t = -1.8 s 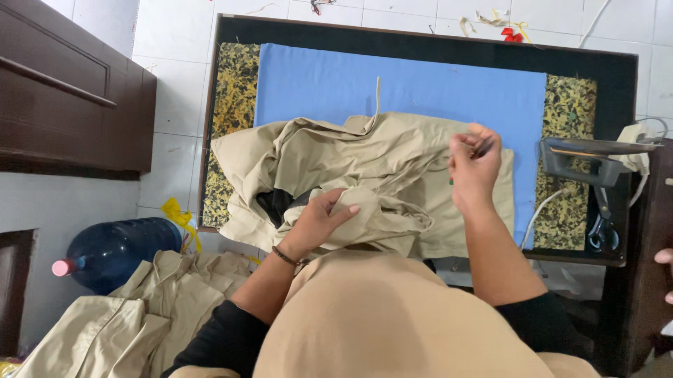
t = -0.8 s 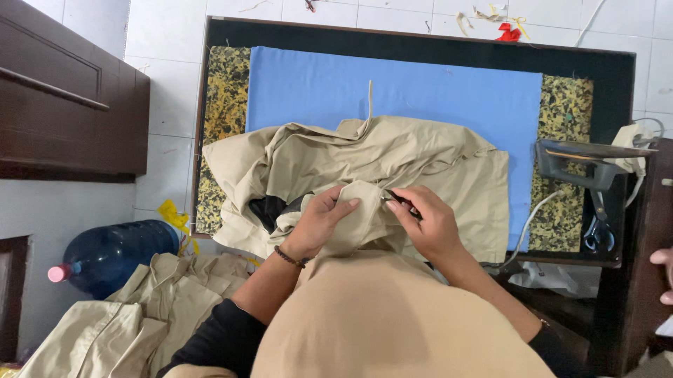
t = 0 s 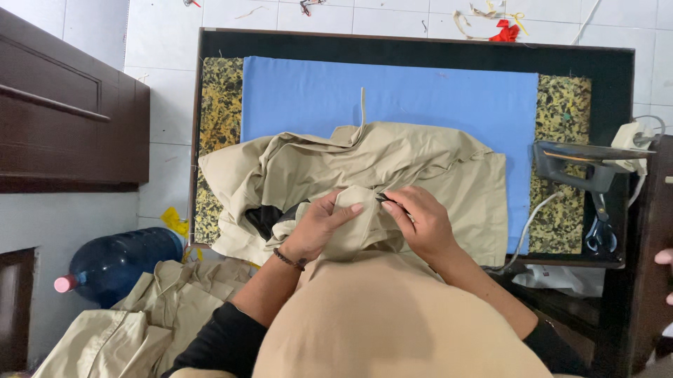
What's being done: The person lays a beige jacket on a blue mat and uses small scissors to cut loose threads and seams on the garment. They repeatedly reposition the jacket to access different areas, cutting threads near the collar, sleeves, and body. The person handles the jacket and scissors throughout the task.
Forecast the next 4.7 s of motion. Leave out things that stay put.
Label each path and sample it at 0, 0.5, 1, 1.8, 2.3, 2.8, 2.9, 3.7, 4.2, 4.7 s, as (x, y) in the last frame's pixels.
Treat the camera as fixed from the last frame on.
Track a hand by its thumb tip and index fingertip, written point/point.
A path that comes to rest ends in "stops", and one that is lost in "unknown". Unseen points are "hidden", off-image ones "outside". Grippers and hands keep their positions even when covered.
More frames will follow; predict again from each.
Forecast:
small black thread scissors: (388, 200) (387, 197) (387, 195) (386, 197) (405, 200) (417, 189) (409, 194) (404, 188) (388, 204) (402, 203)
left hand: (362, 206)/(363, 196) (365, 202)/(366, 194) (369, 199)/(366, 198) (371, 204)/(371, 198) (372, 203)/(373, 196) (366, 199)/(367, 192) (368, 201)/(367, 193) (361, 189)/(362, 185) (362, 190)/(361, 189) (364, 184)/(364, 184)
right hand: (385, 201)/(385, 193) (386, 199)/(386, 192) (386, 197)/(386, 192) (381, 197)/(383, 191) (380, 200)/(386, 206) (394, 189)/(394, 195) (382, 196)/(387, 193) (407, 188)/(397, 174) (388, 206)/(388, 196) (384, 203)/(390, 195)

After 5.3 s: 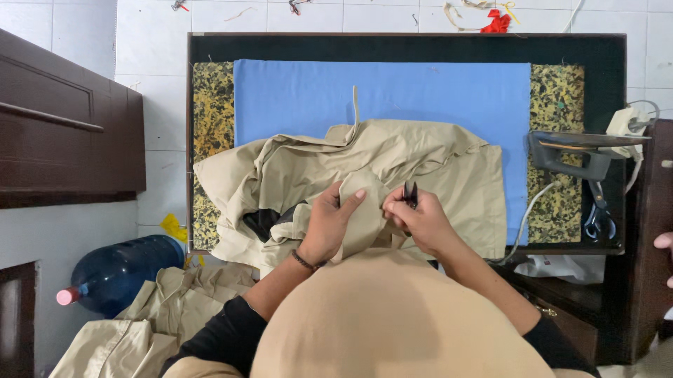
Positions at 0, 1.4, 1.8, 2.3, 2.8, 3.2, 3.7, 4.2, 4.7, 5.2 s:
beige jacket: (346, 190) (346, 190) (346, 187) (347, 202) (350, 202) (356, 200) (360, 197) stops
small black thread scissors: (410, 195) (411, 190) (411, 167) (399, 184) (395, 207) (434, 177) (419, 205) (422, 208) (432, 205) (452, 189)
left hand: (362, 190)/(361, 186) (355, 201)/(353, 192) (355, 199)/(355, 183) (337, 181)/(344, 196) (355, 192)/(360, 189) (370, 199)/(374, 193) (377, 194)/(379, 187) (389, 200)/(385, 191) (396, 203)/(390, 194) (398, 202)/(395, 197)
right hand: (388, 203)/(386, 205) (376, 202)/(391, 165) (379, 182)/(386, 154) (380, 178)/(381, 175) (372, 205)/(367, 203) (416, 169)/(413, 191) (407, 207)/(406, 199) (409, 208)/(411, 202) (420, 205)/(418, 202) (431, 190)/(432, 195)

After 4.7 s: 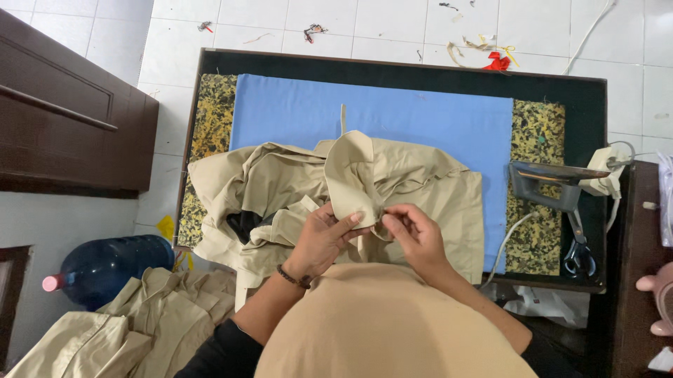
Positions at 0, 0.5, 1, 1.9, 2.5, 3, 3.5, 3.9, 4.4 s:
small black thread scissors: (400, 218) (419, 205) (399, 226) (393, 227) (414, 223) (410, 216) (401, 227) (396, 231) (393, 235)
left hand: (364, 214)/(362, 206) (366, 212)/(366, 209) (364, 211)/(364, 209) (368, 218)/(369, 211) (369, 220)/(370, 212) (379, 228)/(373, 215) (371, 225)/(363, 211) (373, 229)/(362, 214) (368, 233)/(358, 218)
right hand: (387, 217)/(387, 215) (400, 205)/(400, 209) (390, 227)/(391, 218) (386, 226)/(389, 219) (383, 224)/(401, 198) (381, 217)/(384, 217) (391, 226)/(388, 211) (384, 229)/(385, 221) (378, 231)/(382, 227)

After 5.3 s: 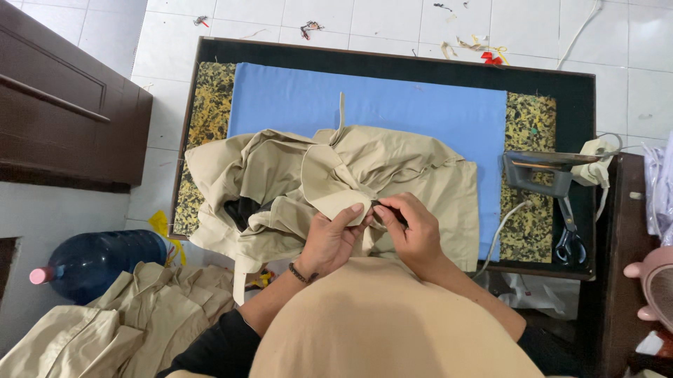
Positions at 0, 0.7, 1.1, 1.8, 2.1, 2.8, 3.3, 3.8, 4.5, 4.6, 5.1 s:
small black thread scissors: (390, 211) (413, 185) (392, 180) (422, 163) (389, 186) (364, 202) (377, 197) (392, 192) (379, 199) stops
left hand: (363, 206)/(359, 198) (383, 235)/(376, 217) (323, 185)/(296, 171) (345, 185)/(349, 188) (333, 182)/(340, 182) (332, 193)/(338, 194) (335, 195)/(340, 193) (330, 192)/(338, 190) (338, 191)/(345, 194) stops
right hand: (377, 208)/(379, 203) (379, 190)/(399, 166) (372, 174)/(377, 176) (406, 152)/(402, 162) (379, 185)/(378, 170) (360, 202)/(361, 194) (347, 199)/(361, 192) (377, 183)/(375, 167) (366, 196)/(363, 190) stops

